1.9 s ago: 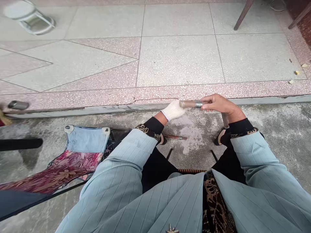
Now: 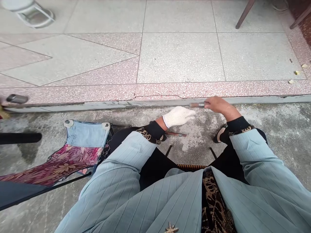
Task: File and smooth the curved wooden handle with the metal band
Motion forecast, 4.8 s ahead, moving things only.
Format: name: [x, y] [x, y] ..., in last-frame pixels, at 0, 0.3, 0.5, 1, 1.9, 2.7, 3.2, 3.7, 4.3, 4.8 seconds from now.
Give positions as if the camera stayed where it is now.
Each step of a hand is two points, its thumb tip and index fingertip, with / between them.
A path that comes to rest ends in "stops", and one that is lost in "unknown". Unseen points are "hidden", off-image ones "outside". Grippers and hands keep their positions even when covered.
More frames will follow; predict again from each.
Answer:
curved wooden handle with metal band: [207, 104] [208, 121] [210, 103] [210, 119] [205, 105] [210, 99] [212, 119] [216, 93] [208, 113] [207, 116]
left hand: [193, 117]/[191, 118] [190, 112]/[190, 114] [195, 113]/[194, 115] [196, 119]/[194, 123] [195, 121]/[194, 122] [198, 113]/[197, 117] [197, 114]/[192, 119] [197, 113]/[196, 117] [192, 110]/[193, 110] [190, 105]/[189, 108]
right hand: [205, 107]/[205, 108] [208, 128]/[203, 128] [205, 105]/[202, 105] [208, 121]/[209, 123] [204, 107]/[203, 107] [203, 93]/[203, 95] [211, 124]/[210, 124] [211, 86]/[209, 89] [207, 115]/[208, 116] [206, 121]/[201, 120]

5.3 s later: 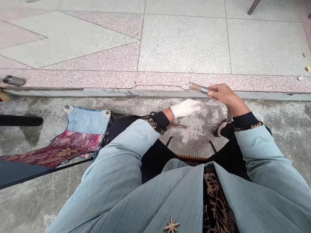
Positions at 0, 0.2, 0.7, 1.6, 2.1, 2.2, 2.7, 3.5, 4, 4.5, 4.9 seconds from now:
curved wooden handle with metal band: [212, 93] [210, 95] [212, 111] [211, 107] [220, 89] [220, 87] [213, 100] [221, 90] [211, 94] [212, 110] [219, 88]
left hand: [203, 107]/[198, 112] [201, 109]/[196, 113] [196, 106]/[194, 109] [195, 105]/[193, 105] [201, 101]/[199, 106] [201, 102]/[198, 107] [193, 103]/[192, 102] [199, 104]/[199, 108] [198, 111]/[195, 111] [193, 101]/[194, 102] [202, 103]/[201, 108]
right hand: [206, 94]/[205, 93] [208, 97]/[207, 97] [210, 115]/[205, 114] [209, 109]/[208, 110] [218, 83]/[213, 85] [217, 81]/[214, 84] [213, 101]/[213, 102] [214, 86]/[208, 86] [209, 96]/[208, 95] [211, 115]/[204, 115] [213, 84]/[208, 83]

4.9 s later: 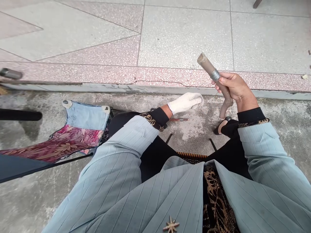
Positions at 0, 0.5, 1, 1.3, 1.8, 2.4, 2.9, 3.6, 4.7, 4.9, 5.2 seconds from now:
curved wooden handle with metal band: [222, 85] [213, 98] [216, 100] [223, 82] [212, 106] [224, 82] [213, 92] [218, 92] [216, 97] [223, 83] [214, 87]
thin reddish-brown file: [177, 119] [177, 119] [176, 115] [177, 116] [177, 116] [177, 116] [177, 116] [174, 114] [174, 114] [175, 116] [177, 120]
left hand: [203, 100]/[202, 106] [197, 100]/[196, 100] [199, 99]/[198, 102] [203, 102]/[201, 106] [199, 105]/[196, 108] [202, 103]/[200, 107] [201, 104]/[198, 107] [199, 97]/[199, 100] [198, 99]/[197, 102] [201, 100]/[199, 104] [201, 107]/[198, 109]
right hand: [216, 81]/[211, 79] [212, 101]/[210, 101] [213, 104]/[206, 102] [216, 77]/[214, 77] [209, 110]/[209, 109] [218, 79]/[216, 78] [211, 96]/[209, 93] [211, 92]/[207, 91] [212, 100]/[207, 97] [218, 80]/[215, 80] [209, 87]/[210, 87]

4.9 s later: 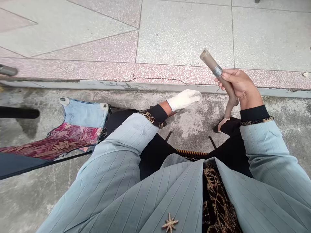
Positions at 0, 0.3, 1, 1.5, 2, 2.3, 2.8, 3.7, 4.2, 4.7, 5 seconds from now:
curved wooden handle with metal band: [224, 80] [214, 84] [206, 111] [217, 89] [207, 109] [206, 114] [218, 91] [223, 90] [211, 102] [213, 113] [214, 113]
thin reddish-brown file: [175, 114] [177, 118] [163, 119] [178, 121] [177, 123] [178, 124] [181, 126] [186, 124] [188, 125] stops
left hand: [201, 98]/[199, 102] [201, 105]/[197, 107] [191, 96]/[191, 97] [198, 107]/[195, 109] [194, 105]/[193, 105] [195, 101]/[196, 102] [199, 108]/[197, 110] [196, 104]/[195, 105] [193, 104]/[192, 104] [196, 104]/[196, 104] [196, 102]/[197, 103]
right hand: [219, 76]/[216, 77] [210, 85]/[210, 85] [202, 117]/[197, 115] [212, 87]/[210, 85] [205, 112]/[208, 114] [204, 120]/[204, 119] [211, 89]/[211, 89] [217, 87]/[214, 86] [209, 104]/[209, 105] [210, 119]/[205, 118] [213, 120]/[207, 119]

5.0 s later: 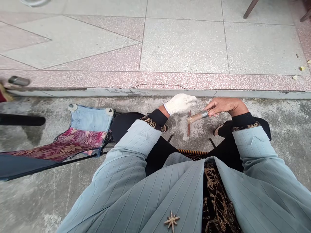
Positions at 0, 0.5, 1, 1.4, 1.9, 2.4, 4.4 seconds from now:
curved wooden handle with metal band: [210, 112] [214, 92] [212, 106] [214, 92] [208, 107] [213, 98] [219, 105]
thin reddish-brown file: [189, 124] [190, 124] [192, 124] [194, 124] [193, 122] [192, 122] [197, 120]
left hand: [195, 103]/[195, 104] [199, 107]/[196, 110] [197, 105]/[197, 107] [199, 112]/[197, 113] [191, 107]/[192, 107] [196, 104]/[194, 106] [197, 106]/[197, 106]
right hand: [210, 118]/[205, 118] [208, 91]/[207, 91] [209, 111]/[203, 109] [208, 90]/[208, 91] [206, 110]/[207, 111] [207, 100]/[204, 100] [213, 108]/[207, 104]

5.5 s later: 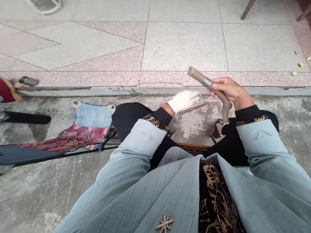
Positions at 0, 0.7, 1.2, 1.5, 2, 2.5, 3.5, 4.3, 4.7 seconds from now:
curved wooden handle with metal band: [215, 89] [208, 107] [211, 100] [209, 91] [206, 111] [209, 98] [206, 112] [207, 107] [207, 107]
thin reddish-brown file: [194, 108] [194, 109] [193, 109] [193, 111] [193, 114] [190, 113] [185, 110] [189, 113] hidden
left hand: [198, 97]/[198, 98] [197, 105]/[195, 106] [199, 101]/[199, 105] [201, 103]/[200, 108] [197, 104]/[195, 106] unknown
right hand: [209, 87]/[207, 89] [206, 111]/[204, 111] [207, 105]/[203, 104] [204, 92]/[204, 93] [205, 113]/[207, 114] [205, 101]/[205, 102] [206, 116]/[208, 116] [206, 109]/[208, 110] [206, 112]/[204, 112]

